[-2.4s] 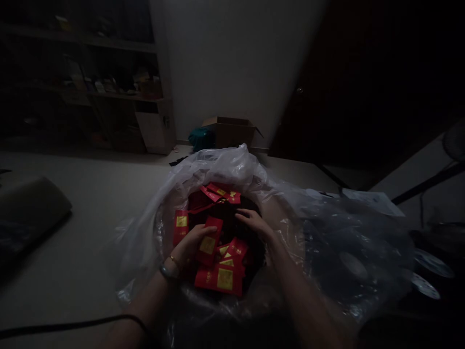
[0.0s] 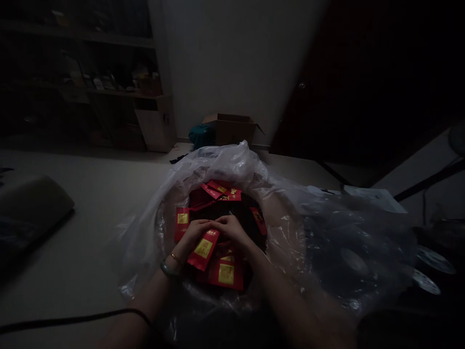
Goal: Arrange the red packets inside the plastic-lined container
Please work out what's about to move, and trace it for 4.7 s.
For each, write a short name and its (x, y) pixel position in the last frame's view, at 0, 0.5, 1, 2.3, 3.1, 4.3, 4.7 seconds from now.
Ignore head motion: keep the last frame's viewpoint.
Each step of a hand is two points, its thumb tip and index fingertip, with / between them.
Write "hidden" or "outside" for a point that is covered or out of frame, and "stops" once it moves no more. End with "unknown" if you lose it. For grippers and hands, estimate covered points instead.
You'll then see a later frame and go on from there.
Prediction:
red packet with gold label: (204, 248) (215, 235) (251, 252) (235, 270) (222, 271) (223, 266) (223, 266)
red packet with gold label: hidden hidden hidden (210, 243) (206, 238) (214, 239) (220, 239)
left hand: (215, 224)/(215, 225) (211, 218)/(213, 218) (223, 282)/(228, 247) (212, 250)/(206, 232) (206, 243)/(204, 238) (218, 243)/(215, 226) (218, 238)/(212, 242)
right hand: (210, 223)/(211, 225) (227, 217)/(230, 224) (270, 243)/(270, 250) (253, 260)/(255, 267) (238, 282)/(236, 275) (239, 246)/(234, 244) (236, 234)/(237, 220)

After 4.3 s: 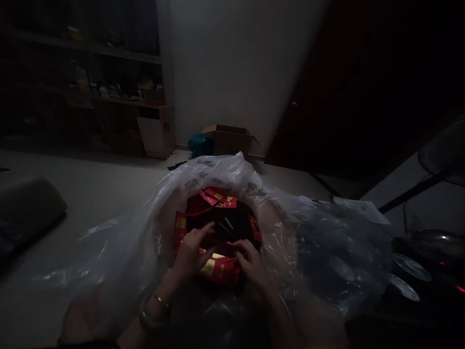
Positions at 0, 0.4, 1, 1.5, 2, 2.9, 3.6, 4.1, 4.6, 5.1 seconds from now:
red packet with gold label: (211, 242) (216, 243) (221, 224) (221, 221) (220, 224) (218, 225) (215, 226) (211, 219) (210, 223) (210, 225)
left hand: (215, 246)/(212, 230) (215, 241)/(209, 246) (220, 222)/(215, 222) (218, 220)/(219, 219) (211, 216)/(216, 213) (204, 212)/(204, 207) (215, 233)/(216, 219) (210, 223)/(208, 215) (211, 226)/(208, 217) (212, 228)/(210, 219)
right hand: (235, 250)/(230, 248) (232, 239)/(233, 225) (232, 214)/(235, 217) (231, 216)/(231, 217) (226, 219)/(224, 222) (230, 213)/(220, 224) unknown

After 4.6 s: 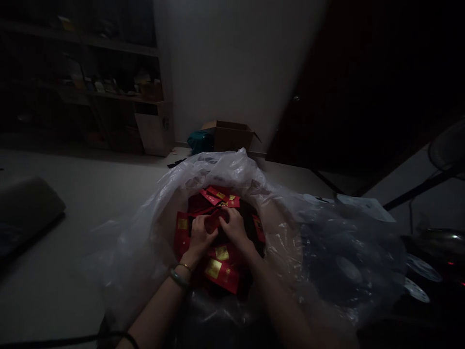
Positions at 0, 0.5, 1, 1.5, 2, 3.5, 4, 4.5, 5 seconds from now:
right hand: (220, 217)/(218, 209) (217, 223)/(216, 219) (215, 224)/(211, 221) (214, 226)/(214, 226) (228, 214)/(229, 218) unknown

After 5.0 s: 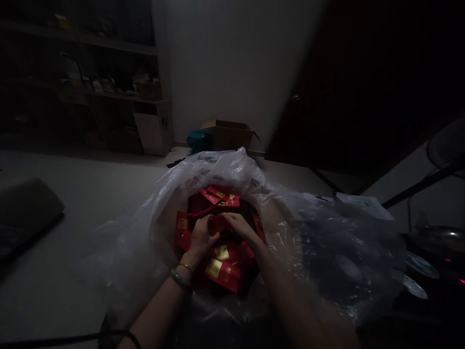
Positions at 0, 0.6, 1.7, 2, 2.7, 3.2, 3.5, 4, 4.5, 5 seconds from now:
left hand: (216, 231)/(214, 216) (217, 234)/(215, 220) (214, 228)/(210, 216) (215, 227)/(210, 216) (215, 229)/(211, 217) (217, 230)/(212, 217) (216, 230)/(212, 217) (217, 228)/(210, 216) (221, 228)/(212, 210) (219, 221)/(217, 221)
right hand: (221, 215)/(217, 219) (222, 218)/(221, 219) (228, 231)/(223, 221) (218, 245)/(217, 227) (225, 213)/(223, 208) (222, 214)/(220, 209) (218, 214)/(219, 204) (214, 218)/(209, 203) (222, 211)/(217, 196) (233, 208)/(231, 199)

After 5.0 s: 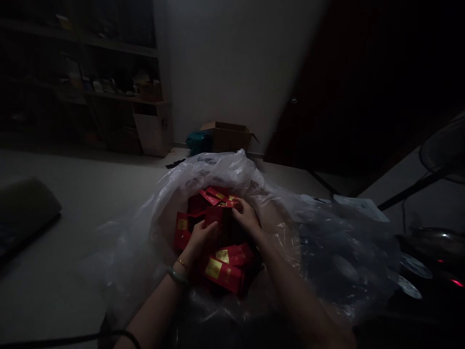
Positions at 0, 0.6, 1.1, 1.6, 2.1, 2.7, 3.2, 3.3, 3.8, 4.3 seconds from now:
red packet with gold label: (214, 225) (213, 227) (215, 232) (214, 236) (213, 243) (210, 247) (210, 248) (211, 248) (217, 246) (222, 277)
black heat sealer with metal jaws and white cord: hidden (241, 221) (237, 221) (231, 221) (228, 228) (228, 228) (233, 227) stops
left hand: (218, 222)/(217, 222) (216, 220)/(216, 221) (219, 223)/(220, 222) (220, 226)/(220, 225) (218, 222)/(218, 228) (219, 227)/(217, 226) (218, 225)/(216, 230) (219, 226)/(217, 230) (224, 230)/(222, 233) (217, 276)/(217, 266)
right hand: (232, 209)/(230, 200) (241, 232)/(245, 221) (232, 214)/(231, 221) (226, 220)/(229, 225) (222, 221)/(226, 230) (222, 219)/(224, 228) (233, 220)/(234, 222) (228, 220)/(227, 219) (227, 228)/(226, 228) (240, 278)/(238, 265)

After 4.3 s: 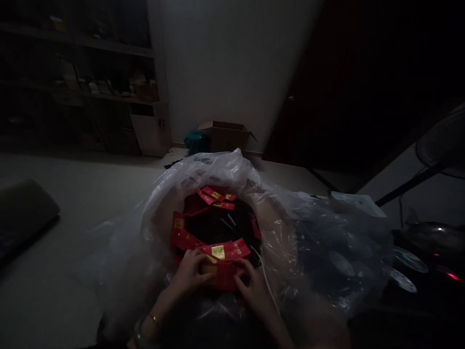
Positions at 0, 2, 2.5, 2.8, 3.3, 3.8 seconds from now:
red packet with gold label: (218, 274) (220, 270) (220, 270) (219, 270) (223, 262) (226, 280)
right hand: (236, 275)/(234, 262) (246, 273)/(241, 272) (247, 269)/(242, 269) (234, 276)/(233, 262) (238, 258)/(233, 252) (230, 289)/(223, 277)

